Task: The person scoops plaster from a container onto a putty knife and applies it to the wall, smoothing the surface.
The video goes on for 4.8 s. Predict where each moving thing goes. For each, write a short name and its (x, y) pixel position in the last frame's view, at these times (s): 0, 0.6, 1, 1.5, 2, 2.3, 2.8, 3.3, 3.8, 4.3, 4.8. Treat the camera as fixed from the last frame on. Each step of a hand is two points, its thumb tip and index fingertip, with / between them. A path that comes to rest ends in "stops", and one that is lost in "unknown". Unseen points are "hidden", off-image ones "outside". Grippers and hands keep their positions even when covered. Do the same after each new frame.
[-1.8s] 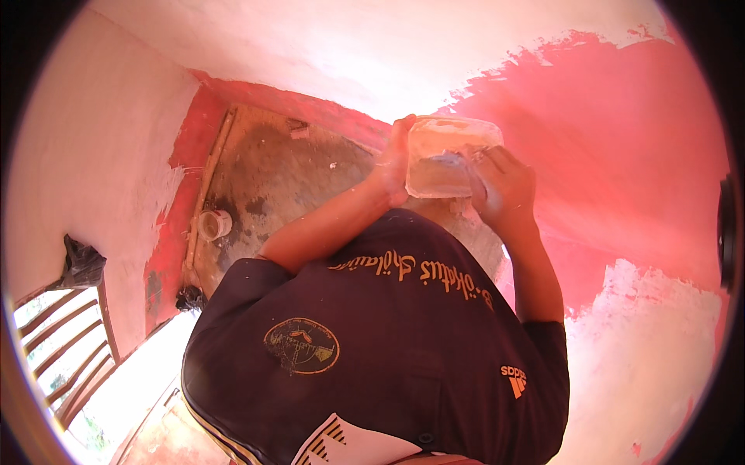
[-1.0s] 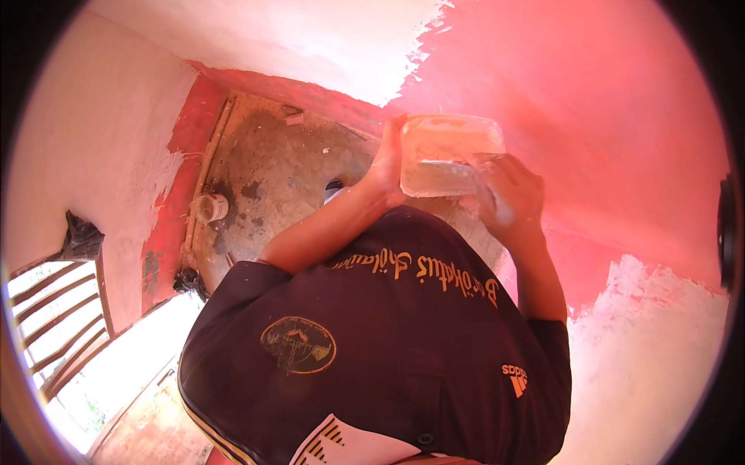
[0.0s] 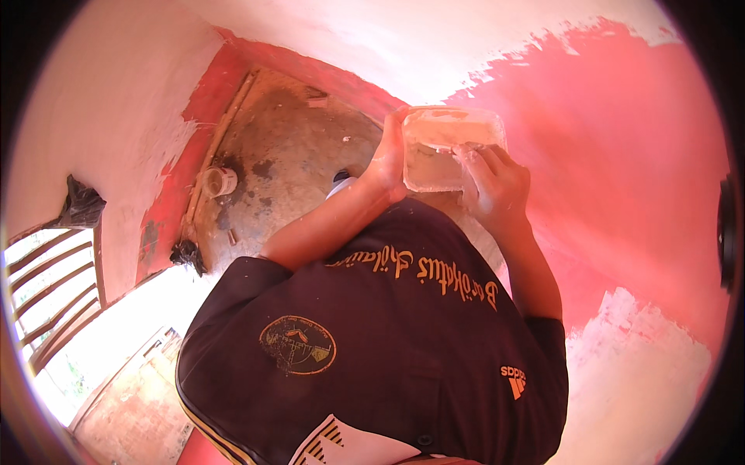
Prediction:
clear plastic container of plaster: (449, 148) (395, 101) (372, 106) (352, 90) (337, 85) (336, 84) (341, 96) (334, 89) (354, 84) (419, 99) (458, 127)
wide putty knife with red grip: (459, 151) (388, 105) (365, 88) (339, 88) (346, 88) (354, 78) (378, 80) (346, 104) (355, 109) (416, 150) (456, 201)
left hand: (405, 106)/(446, 114) (349, 62)/(397, 72) (332, 66)/(376, 76) (303, 58)/(351, 62) (288, 61)/(335, 58) (286, 64)/(335, 58) (289, 72)/(334, 69) (287, 66)/(331, 63) (306, 57)/(345, 57) (363, 63)/(406, 72) (405, 88)/(446, 97)
right hand: (471, 162)/(460, 149) (407, 107)/(391, 92) (382, 88)/(374, 74) (366, 95)/(354, 83) (370, 103)/(359, 92) (362, 85)/(376, 60) (389, 87)/(409, 72) (378, 122)/(360, 114) (380, 136)/(369, 127) (434, 184)/(444, 178) (473, 237)/(481, 234)

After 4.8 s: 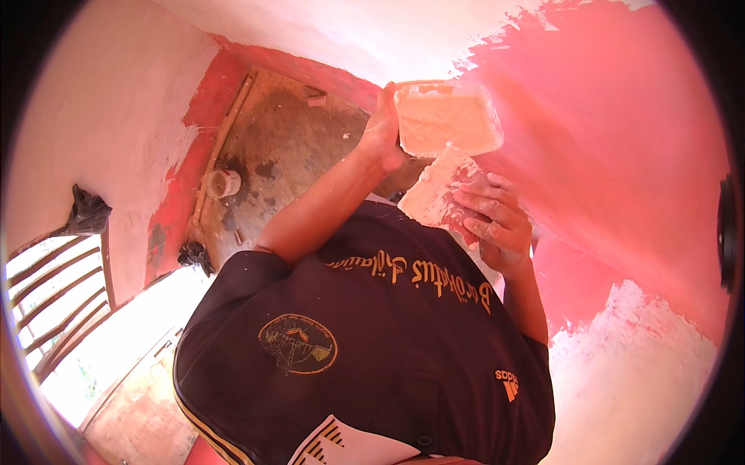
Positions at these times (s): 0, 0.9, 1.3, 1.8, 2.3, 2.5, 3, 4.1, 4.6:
clear plastic container of plaster: (447, 117) (397, 111) (345, 125) (304, 122) (301, 107) (300, 96) (303, 102) (300, 114) (303, 123)
wide putty knife with red grip: (443, 192) (382, 182) (317, 207) (354, 132) (317, 148) (298, 160) (300, 185) (316, 210) (422, 175)
left hand: (391, 82)/(434, 88) (332, 85)/(386, 83) (286, 102)/(329, 97) (253, 106)/(294, 97) (246, 92)/(285, 83) (243, 79)/(283, 72) (245, 81)/(286, 74) (240, 91)/(277, 81) (250, 106)/(283, 94)
right hand: (462, 228)/(470, 225) (403, 214)/(409, 216) (332, 236)/(341, 238) (363, 167)/(380, 156) (349, 165)/(346, 164) (335, 181)/(317, 183) (331, 207)/(318, 209) (340, 236)/(333, 240) (414, 201)/(434, 195)

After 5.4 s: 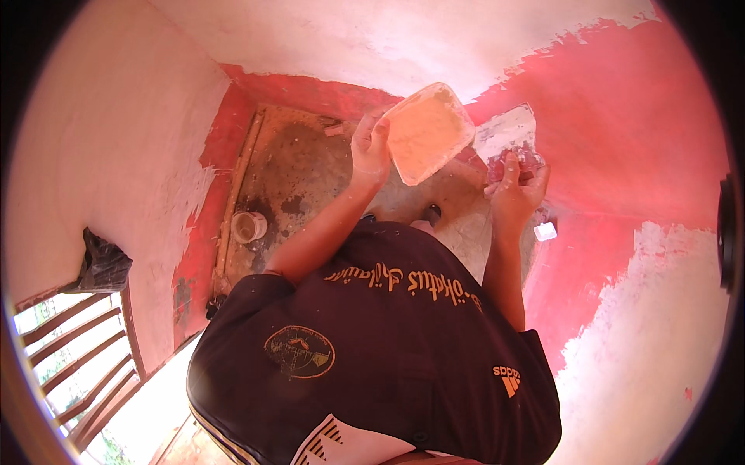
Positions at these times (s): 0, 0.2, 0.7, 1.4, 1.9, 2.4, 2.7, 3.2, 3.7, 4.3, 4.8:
clear plastic container of plaster: (426, 131) (429, 130) (429, 132) (424, 131) (423, 129) (418, 131) (420, 130) (419, 139) (426, 151) (424, 154) (419, 153)
wide putty knife with red grip: (508, 142) (508, 143) (505, 141) (505, 139) (510, 142) (519, 139) (501, 143) (507, 149) (500, 115) (495, 118) (506, 120)
left hand: (381, 117)/(393, 110) (391, 120)/(404, 109) (391, 116)/(401, 113) (386, 117)/(397, 113) (381, 115)/(393, 108) (369, 120)/(383, 111) (364, 117)/(385, 111) (377, 118)/(389, 116) (376, 118)/(397, 119) (378, 115)/(393, 126) (376, 117)/(389, 132)
right hand: (512, 155)/(518, 155) (510, 155)/(516, 158) (506, 155)/(513, 158) (508, 154)/(516, 155) (513, 158)/(521, 159) (523, 156)/(529, 158) (505, 158)/(513, 157) (516, 160)/(525, 156) (516, 131)/(523, 126) (510, 132)/(517, 127) (521, 137)/(530, 131)

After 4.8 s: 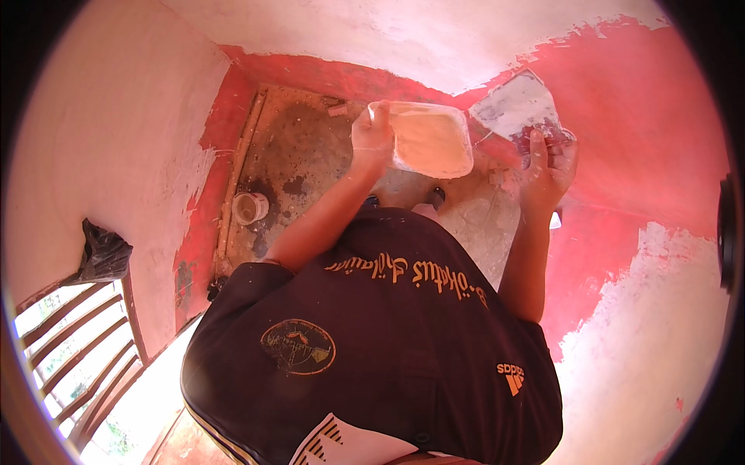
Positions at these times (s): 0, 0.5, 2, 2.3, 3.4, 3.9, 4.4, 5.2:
wide putty knife with red grip: (519, 112) (503, 106) (516, 109) (517, 109) (519, 114) (511, 116) (517, 114) (503, 114)
right hand: (534, 131)/(544, 125) (517, 125)/(525, 121) (531, 127)/(541, 118) (532, 130)/(542, 124) (533, 134)/(544, 130) (524, 135)/(533, 132) (529, 136)/(541, 132) (514, 137)/(518, 136)

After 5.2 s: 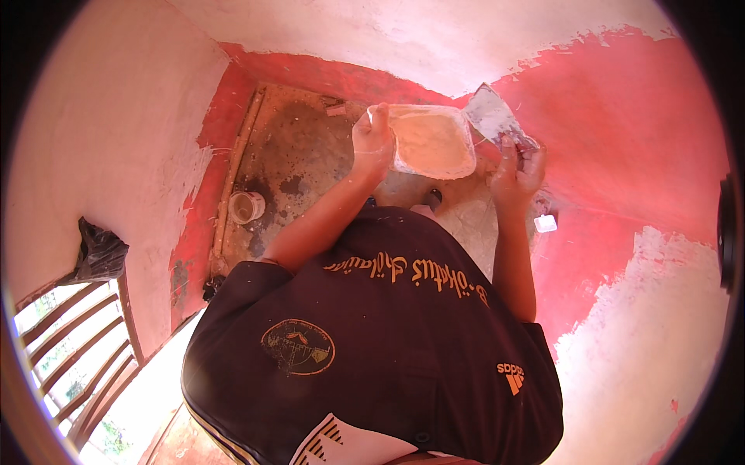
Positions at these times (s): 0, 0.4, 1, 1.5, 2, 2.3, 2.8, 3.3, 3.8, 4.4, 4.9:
clear plastic container of plaster: (428, 141) (430, 140) (431, 141) (425, 124) (426, 120) (423, 123) (454, 125) (507, 173) (538, 202) (553, 221) (543, 212)
wide putty knife with red grip: (496, 117) (485, 121) (495, 127) (526, 125) (508, 123) (481, 119) (485, 125) (552, 166) (560, 226) (572, 254) (563, 245)
left hand: (382, 107)/(396, 116) (384, 108)/(397, 117) (384, 108)/(398, 116) (376, 113)/(396, 107) (380, 121)/(397, 107) (388, 132)/(398, 113) (424, 143)/(422, 118) (467, 157)/(478, 143) (510, 172)/(525, 169) (533, 187)/(547, 190) (518, 181)/(534, 184)
right hand: (507, 140)/(511, 140) (496, 143)/(500, 139) (504, 148)/(508, 144) (536, 147)/(550, 138) (527, 127)/(546, 100) (501, 108)/(512, 86) (497, 120)/(507, 99) (571, 174)/(577, 149) (570, 234)/(561, 226) (581, 255)/(575, 250) (572, 250)/(564, 241)

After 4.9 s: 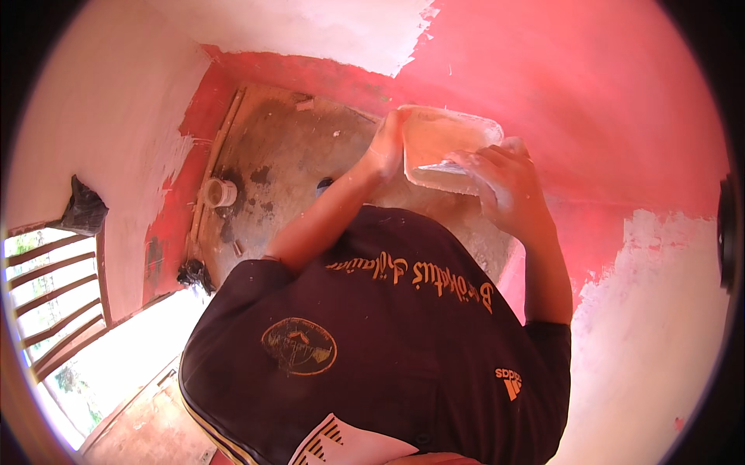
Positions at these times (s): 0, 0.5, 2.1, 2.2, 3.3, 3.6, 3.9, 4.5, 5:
clear plastic container of plaster: (449, 148) (419, 124) (327, 73) (325, 73) (321, 66) (319, 64) (317, 65) (307, 69) (309, 75)
wide putty knife with red grip: (458, 166) (415, 117) (302, 71) (302, 71) (285, 61) (282, 60) (280, 58) (273, 59) (273, 61)
left hand: (404, 110)/(433, 117) (374, 90)/(400, 96) (290, 46)/(320, 49) (290, 46)/(319, 48) (287, 40)/(315, 43) (286, 40)/(310, 42) (284, 41)/(306, 43) (275, 43)/(307, 43) (277, 47)/(301, 49)
right hand: (477, 176)/(455, 158) (444, 126)/(417, 108) (327, 65)/(313, 49) (325, 65)/(311, 50) (303, 53)/(293, 45) (300, 56)/(287, 48) (302, 53)/(280, 43) (292, 61)/(267, 51) (294, 59)/(267, 51)

